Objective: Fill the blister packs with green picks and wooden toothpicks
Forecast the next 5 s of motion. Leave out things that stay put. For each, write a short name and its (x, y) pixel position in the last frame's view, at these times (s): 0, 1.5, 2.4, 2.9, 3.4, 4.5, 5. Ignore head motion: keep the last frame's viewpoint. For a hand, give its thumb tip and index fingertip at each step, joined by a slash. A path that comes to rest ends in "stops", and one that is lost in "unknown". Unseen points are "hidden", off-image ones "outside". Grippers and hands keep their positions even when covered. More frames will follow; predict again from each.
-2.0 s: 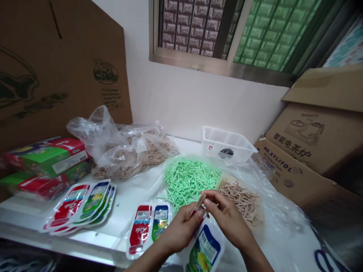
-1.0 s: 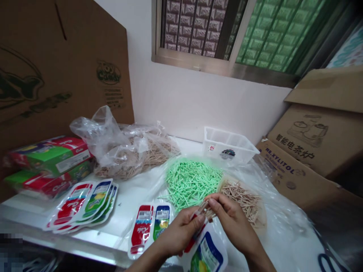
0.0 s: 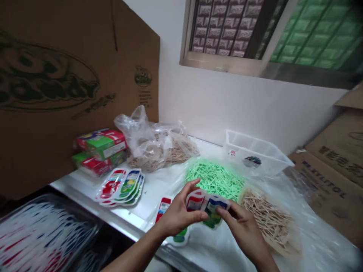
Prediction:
red and green twin pack: (206, 208) (119, 182) stops
red and green twin pack: (169, 217) (168, 216) (193, 212) (191, 205) (185, 183) (211, 162) (216, 166)
bunch of green picks: hidden hidden hidden hidden hidden (220, 176) (214, 184)
left hand: (206, 212)/(202, 187) (158, 209)/(162, 197) (195, 203)/(193, 194) (195, 198)/(192, 204) (190, 178)/(188, 182) (211, 159)/(212, 163) (218, 162)/(218, 166)
right hand: (219, 210)/(217, 211) (187, 202)/(191, 191) (202, 210)/(198, 207) (209, 194)/(208, 204) (220, 184)/(221, 182) (218, 178)/(218, 185) (213, 187)/(212, 188)

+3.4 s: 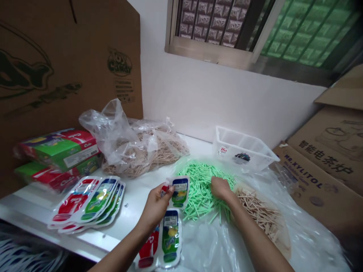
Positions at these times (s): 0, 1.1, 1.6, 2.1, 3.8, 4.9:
red and green twin pack: (173, 193) (204, 164) (209, 168) hidden (202, 195) (201, 208)
bunch of green picks: hidden (213, 180) (205, 188) (215, 183) (208, 201) (210, 207)
left hand: (179, 188)/(177, 192) (202, 162)/(203, 165) (210, 164)/(209, 168) unknown
right hand: (212, 185)/(212, 183) (210, 183)/(210, 190) (205, 192)/(203, 193) (218, 171)/(211, 177) (213, 209)/(207, 207) (217, 214)/(220, 219)

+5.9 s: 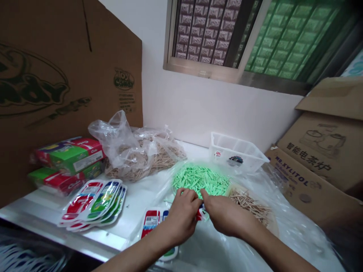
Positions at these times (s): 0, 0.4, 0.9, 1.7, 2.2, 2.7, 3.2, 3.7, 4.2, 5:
red and green twin pack: (200, 213) (201, 224) (199, 227) (200, 226) (201, 226) (203, 227) (203, 228) (185, 225) (169, 220) (193, 211)
left hand: (190, 217)/(204, 208) (206, 212)/(205, 218) (204, 208)/(200, 219) (206, 213)/(201, 220) (206, 211)/(201, 219) (207, 212)/(202, 222) (207, 213)/(203, 224) (196, 219)/(191, 223) (181, 214)/(177, 216) (202, 211)/(199, 215)
right hand: (215, 213)/(200, 196) (206, 198)/(198, 182) (207, 200)/(206, 205) (207, 202)/(206, 203) (208, 202)/(205, 199) (211, 206)/(210, 209) (212, 207)/(210, 207) (207, 197)/(202, 195) (189, 181)/(187, 173) (206, 207)/(200, 193)

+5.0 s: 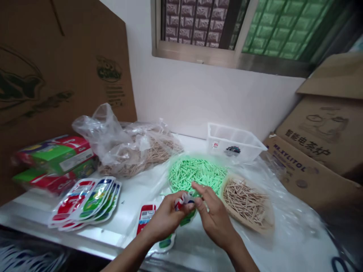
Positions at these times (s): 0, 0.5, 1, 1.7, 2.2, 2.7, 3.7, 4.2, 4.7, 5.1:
red and green twin pack: (186, 206) (197, 202) (196, 199) (195, 199) (226, 175) (235, 168) (219, 171) (206, 197) (196, 205) (205, 223)
bunch of wooden toothpicks: hidden hidden hidden hidden (244, 180) (254, 182) (224, 192) (220, 195) (208, 202) (202, 201)
left hand: (195, 205)/(192, 209) (199, 200)/(193, 213) (200, 193)/(196, 199) (195, 190)/(194, 198) (224, 173)/(226, 173) (234, 168)/(235, 174) (219, 169)/(221, 170) (208, 196)/(204, 200) (200, 211)/(200, 204) (203, 220)/(206, 220)
right hand: (199, 201)/(193, 188) (236, 191)/(231, 186) (228, 196)/(227, 190) unknown

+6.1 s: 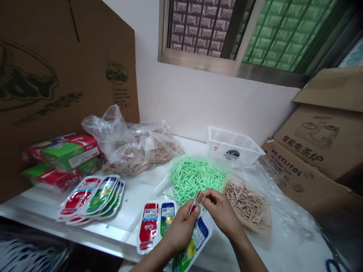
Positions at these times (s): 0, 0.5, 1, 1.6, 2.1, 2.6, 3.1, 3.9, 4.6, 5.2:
red and green twin pack: (193, 239) (189, 237) (188, 238) (190, 239) (191, 237) (193, 240) (199, 228) (174, 204) (91, 199) (91, 196)
bunch of wooden toothpicks: (200, 197) (197, 198) (197, 200) (199, 200) (201, 201) (203, 204) (200, 206) hidden hidden hidden
left hand: (201, 205)/(206, 204) (202, 205)/(208, 203) (202, 207)/(209, 203) (203, 207)/(211, 205) (203, 209)/(209, 219) (203, 211)/(210, 214) (203, 218)/(205, 216) (171, 202)/(170, 180) (87, 192)/(80, 175) (150, 217)/(143, 216)
right hand: (202, 199)/(201, 202) (201, 196)/(199, 202) (203, 197)/(199, 198) (203, 199)/(201, 199) (206, 202)/(207, 207) (207, 199)/(207, 207) (203, 199)/(197, 197) (190, 205)/(188, 207) (109, 182)/(111, 185) (171, 199)/(175, 208)

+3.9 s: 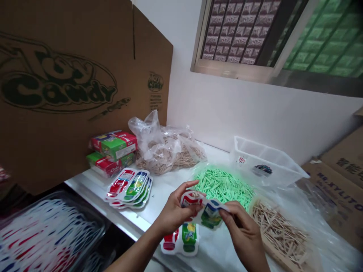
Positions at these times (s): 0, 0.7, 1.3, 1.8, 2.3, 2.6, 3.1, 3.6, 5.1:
red and green twin pack: (204, 209) (130, 186) stops
red and green twin pack: (180, 235) (180, 235) (180, 235) (173, 221) (186, 215) (200, 224) (201, 210) (196, 196) (214, 173)
left hand: (202, 206)/(199, 183) (127, 179)/(123, 164) (174, 215)/(167, 212) (163, 203)/(164, 201) (183, 205)/(186, 198) (210, 206)/(210, 211) (213, 196)/(211, 200) (204, 183)/(203, 185) (217, 169)/(216, 177)
right hand: (220, 214)/(217, 215) (144, 174)/(144, 177) (196, 202)/(198, 213) (191, 223)/(194, 232) (202, 210)/(202, 219) (219, 218)/(218, 226) (248, 193)/(249, 199) (225, 182)/(227, 187) (228, 192)/(223, 192)

